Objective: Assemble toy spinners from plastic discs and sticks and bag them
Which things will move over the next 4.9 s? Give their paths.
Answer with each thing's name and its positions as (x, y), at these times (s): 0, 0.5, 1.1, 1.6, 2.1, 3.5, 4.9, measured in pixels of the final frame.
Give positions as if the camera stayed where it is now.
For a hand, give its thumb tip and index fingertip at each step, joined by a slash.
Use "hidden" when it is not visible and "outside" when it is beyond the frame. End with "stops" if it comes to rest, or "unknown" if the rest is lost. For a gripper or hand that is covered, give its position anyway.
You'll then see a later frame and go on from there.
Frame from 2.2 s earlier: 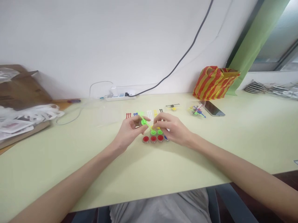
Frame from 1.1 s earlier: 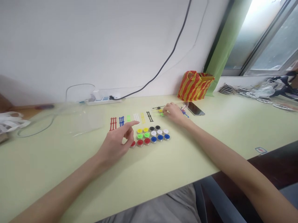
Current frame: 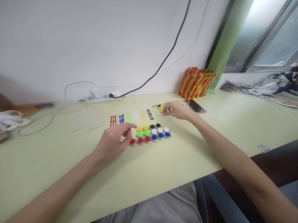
white plastic disc: (166, 129) (168, 128) (166, 118) (137, 126) (108, 111) (114, 114) (129, 121)
white plastic stick: (139, 116) (139, 116) (139, 116) (139, 116) (139, 116) (140, 116) (153, 111)
left hand: (131, 131)/(137, 130) (130, 131)/(136, 129) (131, 129)/(136, 128) (139, 131)/(141, 125) (113, 111)/(114, 111) (118, 114)/(118, 114) (132, 123)/(133, 118)
right hand: (165, 115)/(164, 116) (168, 128)/(168, 129) (168, 120)/(169, 121) (139, 127)/(139, 129) (138, 119)/(138, 122) (141, 111)/(141, 112) (154, 109)/(156, 113)

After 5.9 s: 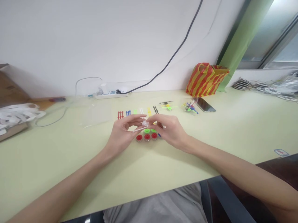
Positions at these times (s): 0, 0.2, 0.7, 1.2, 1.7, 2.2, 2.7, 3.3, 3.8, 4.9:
white plastic disc: (145, 123) (145, 123) (145, 124) (145, 124) (146, 124) (145, 125) (146, 125) (146, 124) (145, 123) (172, 109)
white plastic stick: (140, 129) (140, 128) (142, 129) (142, 128) (143, 128) (142, 128) (144, 127) (146, 126) (149, 120) (170, 110)
left hand: (149, 127)/(147, 117) (149, 127)/(145, 119) (147, 128)/(146, 125) (145, 129)/(149, 125) (144, 128)/(149, 124) (145, 130)/(150, 124) (144, 130)/(150, 121) (145, 128)/(148, 124) (144, 128)/(143, 124) (137, 125)/(145, 122)
right hand: (150, 125)/(147, 127) (151, 124)/(149, 129) (151, 125)/(150, 130) (150, 125)/(149, 129) (149, 125)/(150, 126) (149, 126)/(146, 123) (150, 126)/(146, 124) (150, 125)/(147, 123) (146, 124)/(148, 129) (171, 109)/(171, 112)

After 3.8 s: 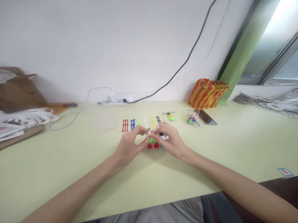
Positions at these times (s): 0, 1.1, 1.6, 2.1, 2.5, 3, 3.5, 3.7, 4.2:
white plastic disc: (150, 133) (175, 120) (174, 122) (174, 122) (174, 122) hidden hidden hidden (174, 123)
white plastic stick: (153, 130) (173, 121) (172, 123) (173, 122) (173, 122) hidden hidden hidden (175, 123)
red plastic disc: (143, 147) (143, 147) (143, 147) (143, 147) (143, 147) (143, 146) (135, 140) (136, 139) (134, 136)
left hand: (149, 137)/(147, 134) (142, 134)/(149, 132) (142, 135)/(147, 137) (141, 135)/(147, 138) (141, 135)/(146, 138) (145, 145)/(146, 145) (139, 140)/(133, 142) (140, 140)/(138, 140) (143, 136)/(138, 133)
right hand: (151, 134)/(152, 138) (174, 120)/(173, 123) (176, 122)/(175, 122) (177, 121)/(176, 123) (179, 120)/(176, 122) (167, 128)/(165, 132) (155, 123)/(153, 125) (145, 122)/(143, 122) (138, 123)/(136, 125)

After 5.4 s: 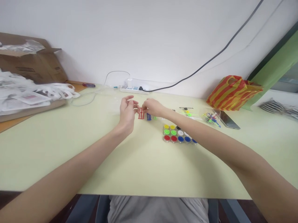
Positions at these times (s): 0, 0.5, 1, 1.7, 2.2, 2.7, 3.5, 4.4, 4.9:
red plastic disc: hidden hidden (168, 122) (169, 127) (170, 128) (172, 127) (163, 121) (175, 116) (196, 121)
red plastic stick: (143, 114) (163, 109) (181, 112) (180, 124) (179, 127) (178, 126) (168, 121) (181, 114) (196, 121)
left hand: (133, 102)/(133, 97) (148, 100)/(144, 102) (175, 128)/(169, 122) (178, 133)/(173, 134) (179, 133)/(174, 134) (181, 132)/(179, 131) (163, 123)/(165, 121) (168, 126)/(171, 118) (159, 120)/(166, 113)
right hand: (145, 111)/(144, 112) (164, 106)/(165, 108) (181, 113)/(184, 117) (176, 123)/(171, 128) (177, 129)/(171, 128) (174, 127)/(170, 127) (175, 127)/(169, 128) (180, 117)/(178, 118) (198, 122)/(195, 122)

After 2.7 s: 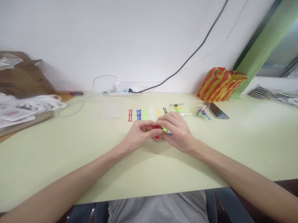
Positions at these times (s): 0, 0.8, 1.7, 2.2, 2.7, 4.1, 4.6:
red plastic disc: (156, 127) (149, 122) (158, 116) (185, 117) stops
red plastic stick: (157, 126) (151, 122) (158, 115) (184, 117) (183, 115) (186, 117) (186, 117)
blue plastic disc: (184, 136) (184, 136) (184, 136) (184, 136) (184, 136) (188, 122) (168, 118)
left hand: (165, 132)/(165, 130) (150, 124)/(151, 121) (154, 127)/(156, 118) (146, 121)/(152, 114) (146, 121)/(153, 120) (149, 121)/(153, 121) (130, 104)/(136, 105)
right hand: (158, 127)/(154, 127) (160, 127)/(154, 128) (164, 116)/(161, 118) (187, 118)/(185, 119) (187, 116)/(184, 116) (187, 124)/(187, 124) (137, 107)/(136, 111)

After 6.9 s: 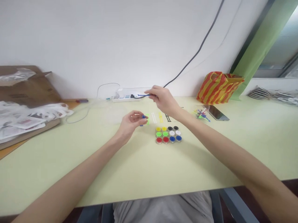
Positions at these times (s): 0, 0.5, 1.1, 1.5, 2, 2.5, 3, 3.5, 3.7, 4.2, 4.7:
blue plastic disc: (144, 117) (156, 128) (158, 127) (158, 127) (158, 127) (162, 124) (160, 125) (182, 106) (190, 120) (187, 122) (187, 123)
blue plastic stick: (146, 95) (161, 124) (157, 124) (157, 123) (157, 124) (161, 120) (161, 127) (181, 107) (188, 121) (185, 123) (186, 122)
left hand: (149, 119)/(144, 116) (162, 133)/(155, 128) (159, 131)/(156, 130) (159, 132)/(156, 131) (159, 132)/(156, 132) (160, 131)/(160, 126) (159, 129)/(159, 123) (154, 127)/(160, 117) (151, 126)/(158, 118) (151, 126)/(159, 122) (147, 125)/(155, 126)
right hand: (152, 97)/(146, 98) (162, 125)/(162, 128) (160, 127)/(161, 128) (159, 127)/(160, 128) (162, 127)/(161, 132) (163, 124)/(160, 117) (165, 126)/(161, 127) (184, 108)/(183, 109) (193, 121)/(192, 121) (190, 124)/(189, 124) (188, 122)/(187, 120)

